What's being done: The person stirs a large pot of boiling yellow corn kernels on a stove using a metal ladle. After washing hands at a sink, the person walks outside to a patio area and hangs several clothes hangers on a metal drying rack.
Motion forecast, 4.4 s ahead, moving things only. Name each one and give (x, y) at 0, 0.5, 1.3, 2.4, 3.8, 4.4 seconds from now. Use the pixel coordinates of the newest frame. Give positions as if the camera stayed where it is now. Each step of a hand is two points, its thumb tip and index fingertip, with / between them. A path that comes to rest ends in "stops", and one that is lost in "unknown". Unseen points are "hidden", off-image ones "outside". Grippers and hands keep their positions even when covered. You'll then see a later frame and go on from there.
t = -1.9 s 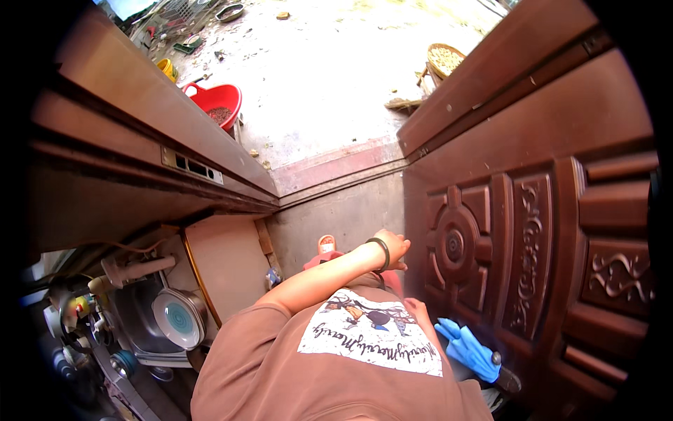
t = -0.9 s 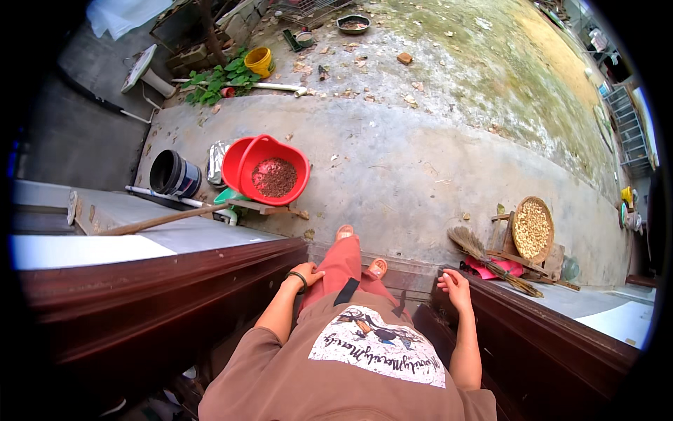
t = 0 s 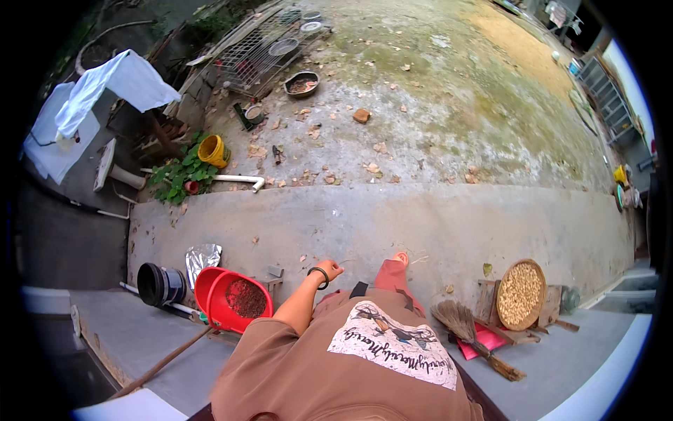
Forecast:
left hand: (354, 274)/(346, 273) (395, 208)/(386, 218) (510, 126)/(505, 130) (559, 138)/(556, 141) (619, 192)/(616, 190) (640, 223)/(638, 223)
right hand: (436, 353)/(436, 354) (570, 187)/(571, 182) (583, 190)/(580, 196) (625, 184)/(620, 186) (650, 216)/(650, 219) unknown

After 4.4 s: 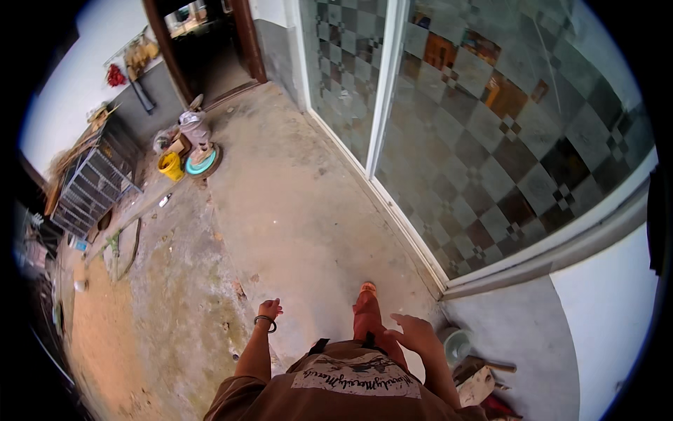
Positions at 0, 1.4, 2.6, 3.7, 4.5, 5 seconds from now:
left hand: (278, 298)/(280, 305) (205, 267)/(212, 274) (141, 257)/(146, 259) (81, 286)/(84, 287) (68, 292)/(69, 292) (49, 274)/(50, 275)
right hand: (387, 334)/(395, 316) (205, 152)/(207, 150) (170, 173)/(174, 172) (100, 230)/(101, 227) (53, 258)/(54, 258) (63, 242)/(63, 242)

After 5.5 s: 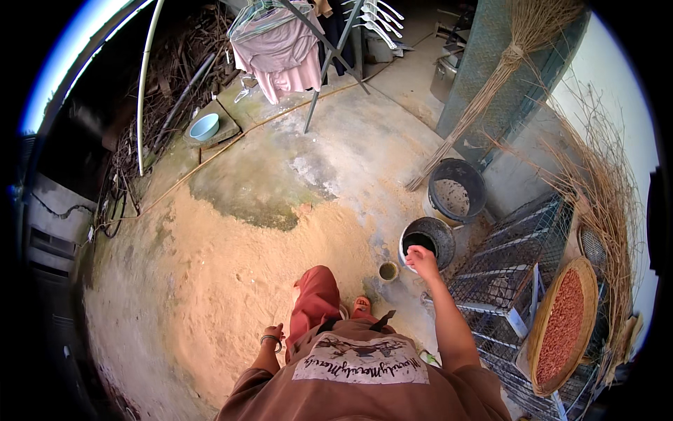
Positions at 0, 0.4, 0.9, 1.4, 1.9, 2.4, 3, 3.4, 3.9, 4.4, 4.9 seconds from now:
pink garments on green hangers: (279, 53) (279, 53) (279, 53) (279, 53) (279, 53) (279, 53) (279, 53) (267, 54) (255, 26) (217, 13) (217, 13)
bunch of blue, white and pale green wire hangers: hidden hidden (266, 23) (266, 23) (266, 23) (266, 23) (266, 23) (274, 16) (265, 12) (254, 14) (261, 14)
left hand: (283, 321)/(284, 329) (293, 232)/(292, 243) (351, 87)/(349, 93) (420, 25)/(421, 26) (348, 29)/(348, 33) (256, 55)/(259, 57) (228, 20)/(230, 20) (250, 12)/(255, 12) (239, 11)/(243, 11) (221, 11)/(222, 3) (237, 8)/(245, 7)
right hand: (409, 255)/(408, 253) (388, 183)/(387, 185) (412, 141)/(411, 145) (432, 77)/(431, 80) (434, 76)/(433, 79) (292, 39)/(290, 38) (251, 12)/(250, 9) (242, 12)/(245, 6) (231, 16)/(234, 11) (221, 20)/(225, 15) (228, 20)/(229, 8)

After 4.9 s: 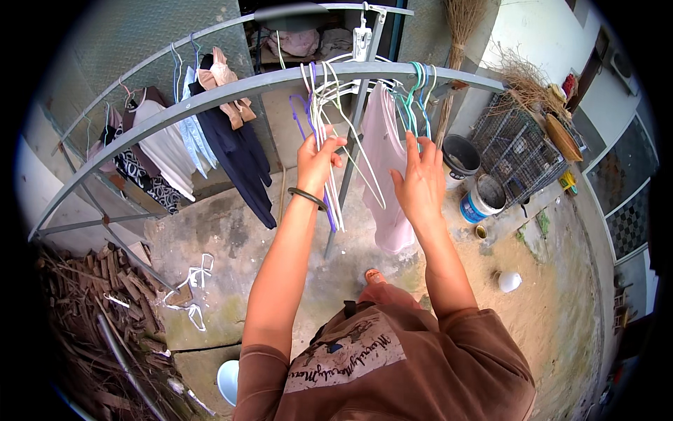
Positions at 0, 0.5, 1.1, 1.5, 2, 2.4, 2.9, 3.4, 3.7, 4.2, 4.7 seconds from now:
bunch of white and purple wire hangers: (328, 147) (314, 141) (247, 156) (224, 154) (212, 165) (221, 165) (221, 166) (229, 166) (223, 174) (215, 181) (215, 181)
pink garments on green hangers: (387, 166) (386, 177) (358, 166) (294, 145) (263, 172) (277, 186) (257, 96) (249, 102) stops
bunch of blue, white and pale green wire hangers: (423, 114) (423, 114) (423, 114) (423, 114) (423, 114) (423, 114) (423, 114) (423, 114) (423, 114) (417, 141) (407, 123)
left hand: (337, 136)/(329, 128) (325, 134)/(329, 138) (251, 147)/(257, 148) (231, 148)/(237, 149) (217, 146)/(223, 146) (224, 142)/(231, 142) (224, 143)/(231, 142) (231, 146)/(236, 143) (232, 150)/(213, 146) (329, 200)/(306, 181) (452, 238)/(451, 229)
right hand: (399, 173)/(415, 135) (411, 166)/(424, 145) (373, 165)/(380, 153) (316, 157)/(318, 141) (299, 162)/(298, 152) (284, 152)/(285, 146) (237, 80)/(241, 79) (232, 52)/(240, 51) (238, 110)/(244, 95) (433, 199)/(432, 198) (417, 145)/(424, 114)

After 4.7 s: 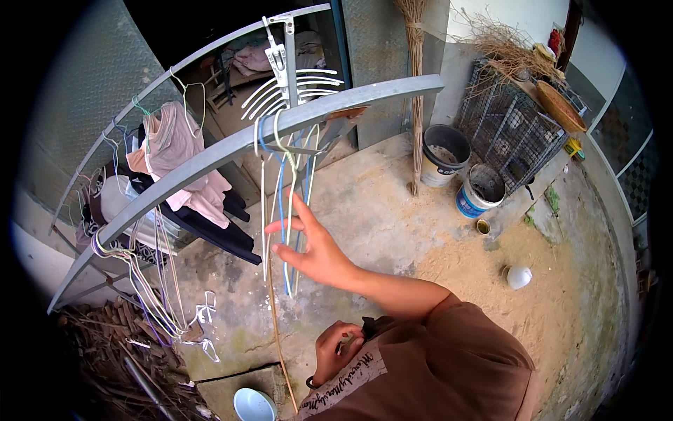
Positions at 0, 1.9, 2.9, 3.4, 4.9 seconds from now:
bunch of blue, white and pale green wire hangers: (286, 200) (301, 31) hidden hidden hidden
left hand: (362, 338)/(358, 329) (348, 57)/(336, 56) (312, 75)/(309, 86) (310, 96)/(312, 106) (204, 112)/(208, 114)
right hand: (280, 250)/(292, 192) (399, 72)/(396, 74) (277, 83)/(279, 86) (314, 89)/(318, 88) (255, 81)/(258, 82)

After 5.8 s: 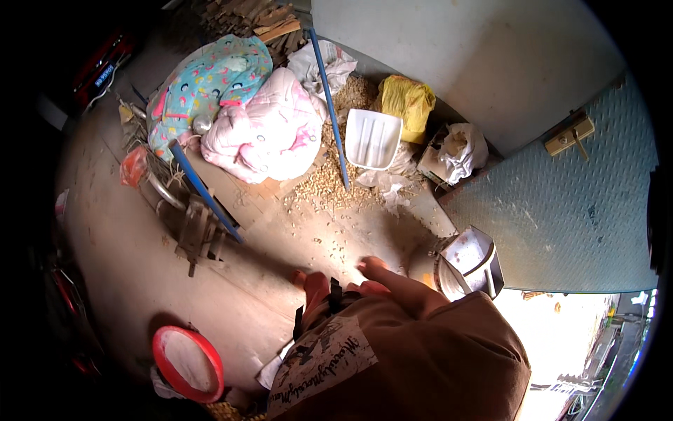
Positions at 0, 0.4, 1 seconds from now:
left hand: (289, 325)/(296, 328) (230, 302)/(239, 306) (252, 272)/(258, 279)
right hand: (357, 267)/(361, 265) (360, 238)/(358, 242) (341, 195)/(338, 202)

